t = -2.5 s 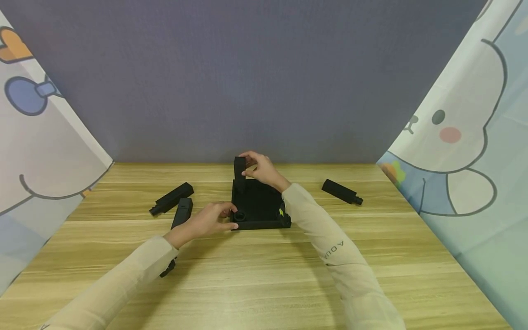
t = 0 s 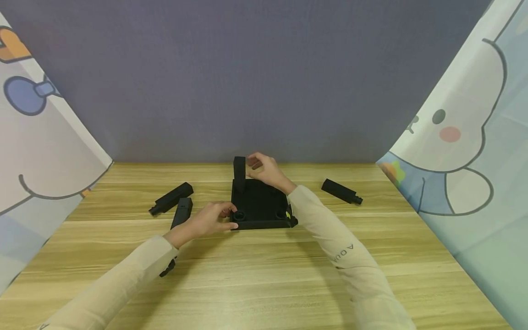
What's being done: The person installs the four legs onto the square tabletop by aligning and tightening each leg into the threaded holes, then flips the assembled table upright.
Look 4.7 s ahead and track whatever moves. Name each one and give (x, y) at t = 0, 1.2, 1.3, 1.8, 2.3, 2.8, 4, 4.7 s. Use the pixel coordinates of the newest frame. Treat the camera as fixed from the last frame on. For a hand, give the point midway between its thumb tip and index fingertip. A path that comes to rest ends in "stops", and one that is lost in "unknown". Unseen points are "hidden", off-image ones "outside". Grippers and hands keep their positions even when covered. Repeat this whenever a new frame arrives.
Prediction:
right hand: (245, 167) (274, 175) (277, 176) (292, 177) (306, 177) (321, 176) (334, 185) (334, 186)

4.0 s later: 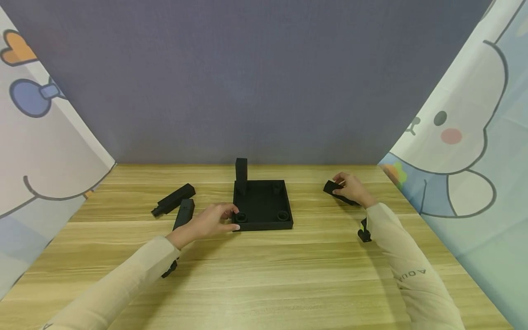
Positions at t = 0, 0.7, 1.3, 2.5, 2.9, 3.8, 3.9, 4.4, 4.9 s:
black square table leg: (341, 193) (341, 193) (342, 191) (340, 181) (336, 178) (316, 176) (314, 175) (306, 171) (295, 167)
right hand: (335, 187) (335, 187) (337, 183) (340, 170) (338, 168) (317, 166) (315, 166) (307, 162) (295, 158)

